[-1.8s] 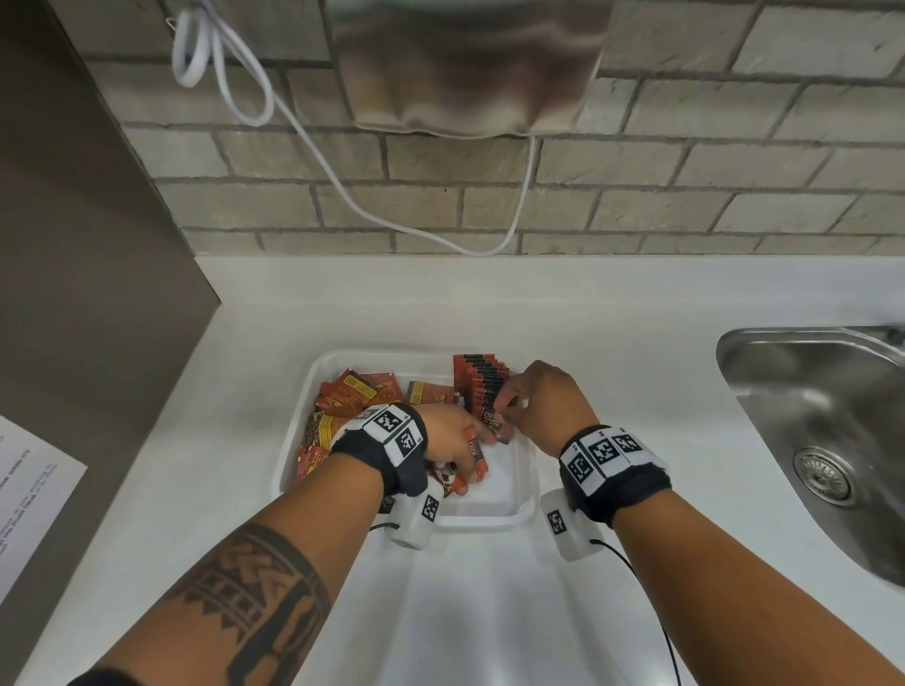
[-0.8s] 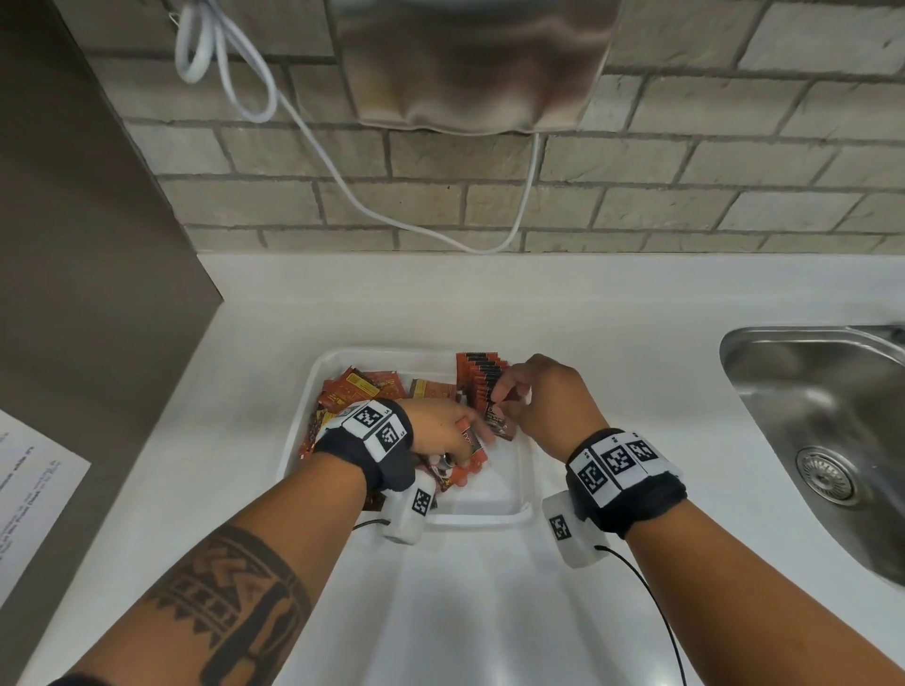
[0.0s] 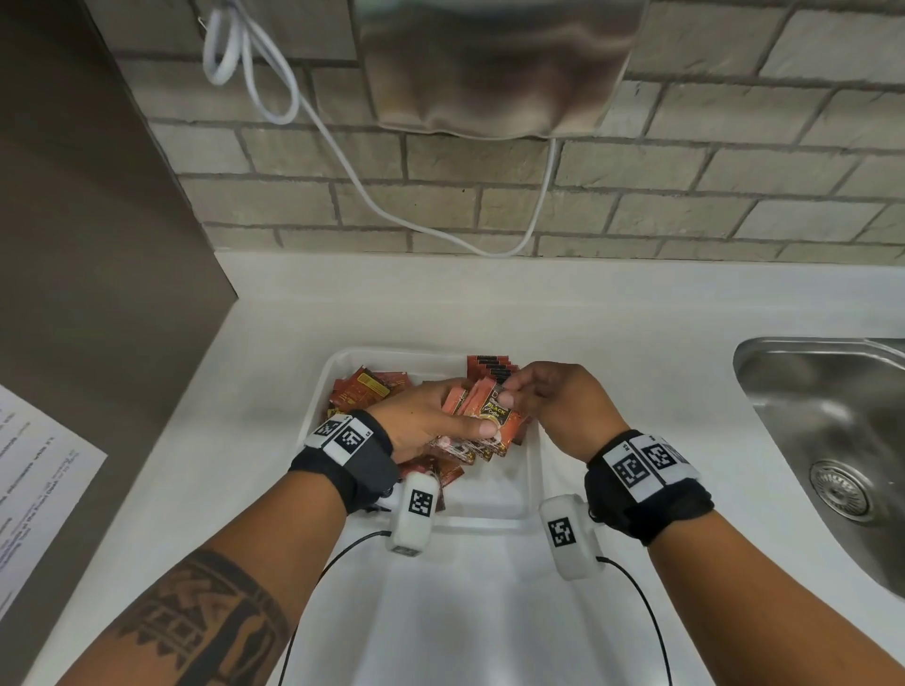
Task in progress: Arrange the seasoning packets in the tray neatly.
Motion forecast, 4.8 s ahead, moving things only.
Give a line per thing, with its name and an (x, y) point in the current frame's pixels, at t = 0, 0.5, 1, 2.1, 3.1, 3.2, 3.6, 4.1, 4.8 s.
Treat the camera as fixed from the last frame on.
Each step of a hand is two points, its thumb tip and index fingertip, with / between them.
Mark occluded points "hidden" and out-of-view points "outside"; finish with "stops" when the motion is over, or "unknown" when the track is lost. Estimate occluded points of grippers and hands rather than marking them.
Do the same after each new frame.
small bunch of orange packets: (478, 419) (484, 404) (455, 408) (493, 442) (450, 413) (452, 417) (489, 445) (492, 447) (488, 420)
left hand: (495, 431)/(499, 408) (491, 427)/(495, 418) (468, 429)/(461, 420) (496, 464)/(479, 463) (473, 448)/(428, 450) (466, 458)/(417, 456) (506, 473)/(472, 470) (509, 472)/(473, 473) (496, 444)/(508, 447)
right hand: (500, 396)/(506, 395) (507, 388)/(512, 385) (522, 403)/(520, 405) (516, 420)/(514, 409) (515, 392)/(512, 392) (523, 400)/(514, 405) (504, 412)/(504, 416) (506, 420)/(506, 410) (501, 395)/(510, 397)

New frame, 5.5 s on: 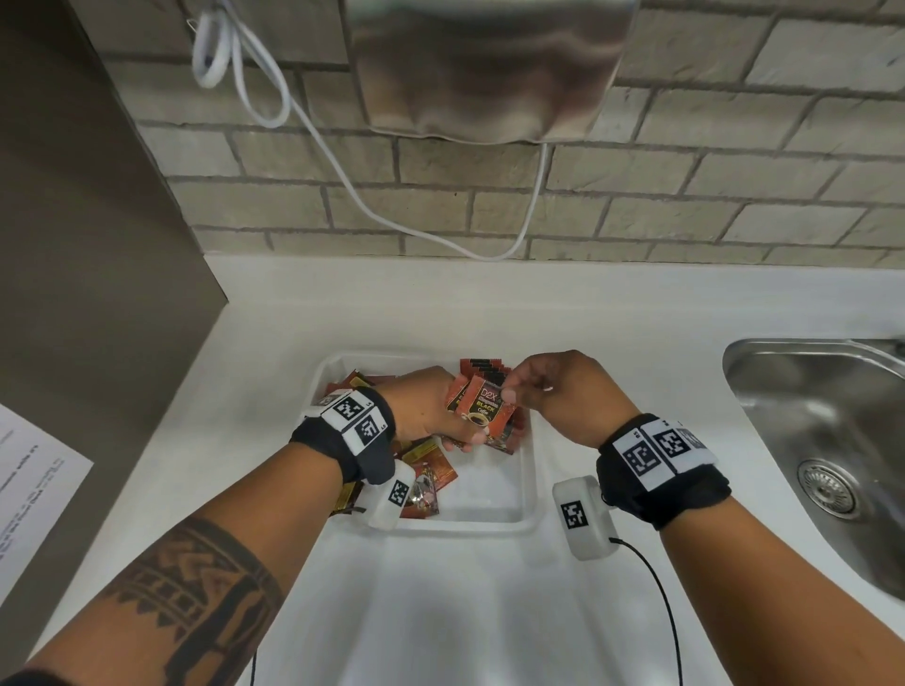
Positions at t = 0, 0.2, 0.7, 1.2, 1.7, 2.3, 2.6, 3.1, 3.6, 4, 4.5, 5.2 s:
small bunch of orange packets: (477, 403) (442, 412) (487, 451) (488, 451) (476, 417) (483, 389) (495, 437) hidden hidden hidden hidden hidden
left hand: (487, 437)/(484, 428) (458, 455)/(424, 433) (494, 477)/(469, 479) (497, 483)/(467, 484) (476, 456)/(491, 453) (491, 435)/(476, 403) (492, 459)/(467, 466) (492, 485)/(497, 461) (496, 480)/(500, 460) (469, 448)/(470, 451) (397, 404)/(414, 405) (429, 430)/(427, 398)
right hand: (508, 392)/(506, 394) (516, 405)/(511, 408) (514, 426)/(508, 427) (515, 430)/(514, 426) (497, 416)/(501, 415) (508, 373)/(512, 379) (512, 421)/(513, 424) (513, 432)/(508, 434) (514, 437)/(509, 426) (524, 417)/(513, 418) (433, 421)/(433, 435) (427, 451)/(424, 458)

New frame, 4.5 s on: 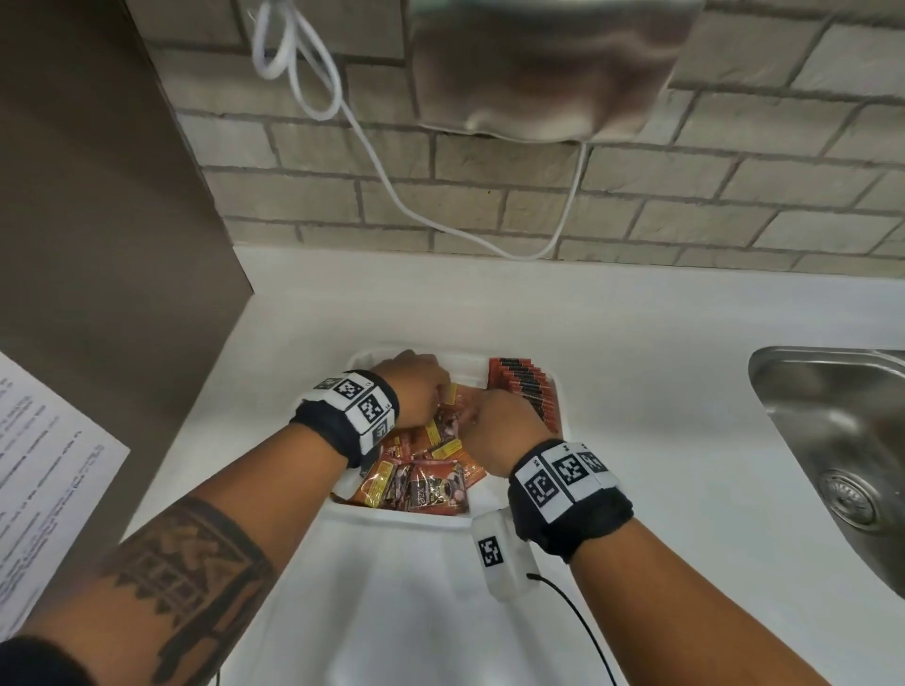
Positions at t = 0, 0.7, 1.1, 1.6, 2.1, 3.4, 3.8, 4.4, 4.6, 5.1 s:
orange packet with yellow stripe: (457, 396) (475, 402) (475, 401) (475, 393) (475, 385) (468, 374) (446, 410) hidden hidden hidden
left hand: (430, 400)/(445, 403) (459, 428)/(456, 396) (449, 430)/(458, 393) (454, 422)/(462, 385) (443, 392)/(450, 376) (461, 374)/(457, 364) (451, 422)/(456, 417) (487, 479)/(544, 468) (493, 466)/(545, 449) (499, 462)/(528, 461)
right hand: (468, 419)/(467, 433) (459, 449)/(456, 455) (446, 441)/(451, 435) (452, 426)/(458, 402) (449, 440)/(456, 417) (474, 445)/(467, 447) (502, 437)/(485, 444) (553, 438)/(559, 425) (559, 421)/(563, 417) (557, 427)/(562, 413)

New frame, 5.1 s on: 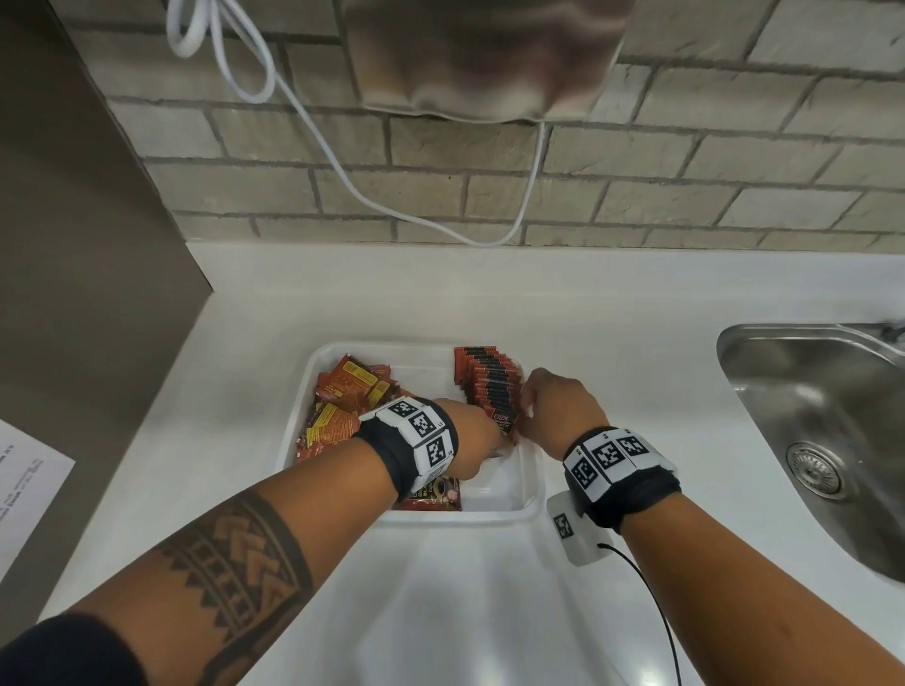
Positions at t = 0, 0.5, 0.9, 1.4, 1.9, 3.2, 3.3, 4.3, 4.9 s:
handful of orange packets: hidden hidden hidden hidden hidden (432, 480) (433, 480) (387, 381) (387, 404)
left hand: (466, 454)/(497, 451) (470, 455)/(503, 450) (470, 454)/(496, 454) (460, 451)/(471, 454) (455, 429)/(463, 434) (435, 488)/(437, 440) (435, 490)/(437, 444) (399, 374)/(412, 351) (401, 379)/(415, 349)
right hand: (524, 415)/(528, 401) (515, 416)/(525, 401) (514, 420)/(526, 403) (515, 420)/(528, 403) (518, 426)/(533, 404) (473, 483)/(473, 496) (478, 480)/(477, 493) (404, 369)/(407, 390) (452, 385)/(456, 372)

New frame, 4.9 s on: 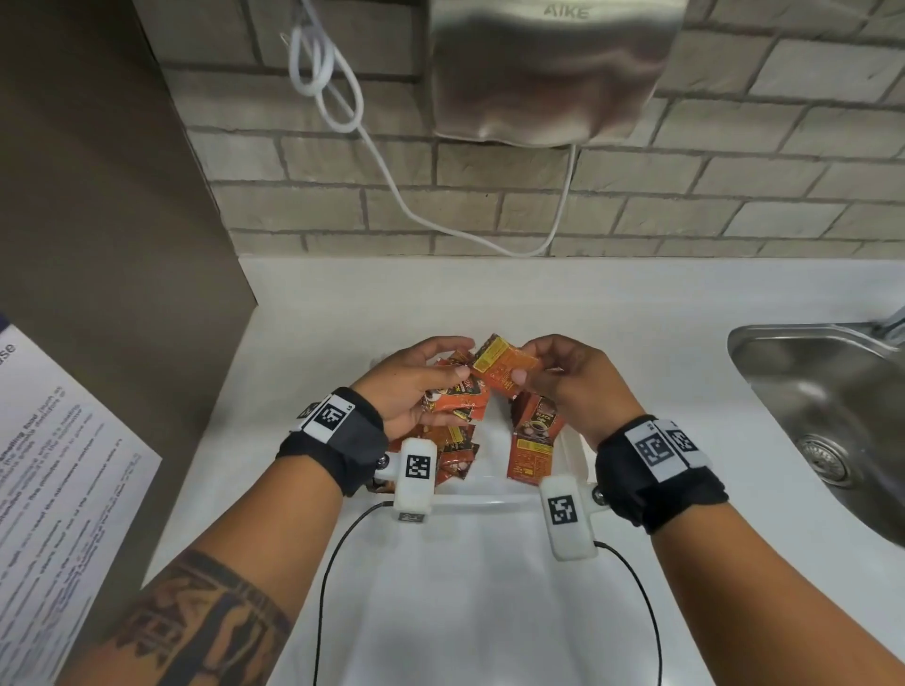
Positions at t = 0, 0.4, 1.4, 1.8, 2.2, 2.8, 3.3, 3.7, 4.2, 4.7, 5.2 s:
row of upright orange and black packets: (537, 413) (537, 413) (537, 413) (537, 413) (537, 413) (537, 413) (562, 373) (565, 374) (563, 397) stops
handful of orange packets: (455, 396) (503, 402) (499, 452) (504, 449) (506, 444) (512, 459) (522, 466) (521, 467) (514, 455) (465, 371) (460, 353)
orange packet with yellow stripe: (530, 460) (530, 460) (528, 474) (530, 484) (539, 484) hidden hidden hidden hidden hidden hidden
left hand: (470, 372)/(476, 346) (509, 392)/(510, 363) (520, 439)/(529, 444) (511, 434)/(528, 438) (520, 436)/(543, 440) (525, 448)/(553, 441) (538, 456)/(549, 435) (538, 458)/(550, 441) (525, 443)/(550, 443) (467, 370)/(470, 342) (462, 347)/(446, 325)
right hand: (517, 375)/(520, 364) (549, 403)/(526, 389) (503, 506)/(514, 466) (530, 509)/(532, 479) (544, 505)/(536, 479) (579, 397)/(567, 384) (567, 401)/(561, 397) (565, 402)/(559, 397) (582, 384)/(574, 365) (510, 371)/(521, 358) (488, 322)/(476, 341)

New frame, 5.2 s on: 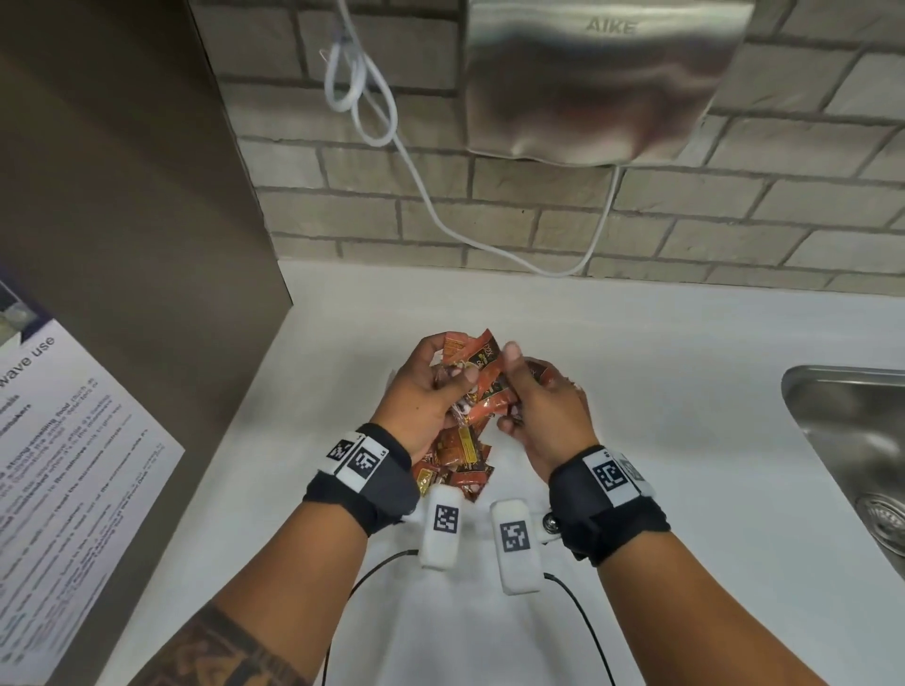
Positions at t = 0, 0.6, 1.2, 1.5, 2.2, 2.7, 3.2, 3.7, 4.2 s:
handful of orange packets: (477, 375) (466, 367) (486, 368) (489, 359) (478, 386) (478, 370) (481, 369) (489, 378) (521, 390)
left hand: (479, 369)/(467, 343) (454, 391)/(451, 344) (480, 384)/(474, 353) (495, 385)/(487, 354) (487, 396)/(480, 367) (485, 352)/(484, 342) (493, 380)/(489, 363) (468, 355)/(481, 372) (488, 382)/(496, 374)
right hand: (507, 346)/(495, 363) (513, 363)/(507, 339) (528, 344)/(504, 349) (502, 378)/(512, 338) (500, 377)/(501, 351) (504, 436)/(499, 436) (498, 404)/(490, 391) (502, 396)/(507, 365) (526, 411)/(507, 358)

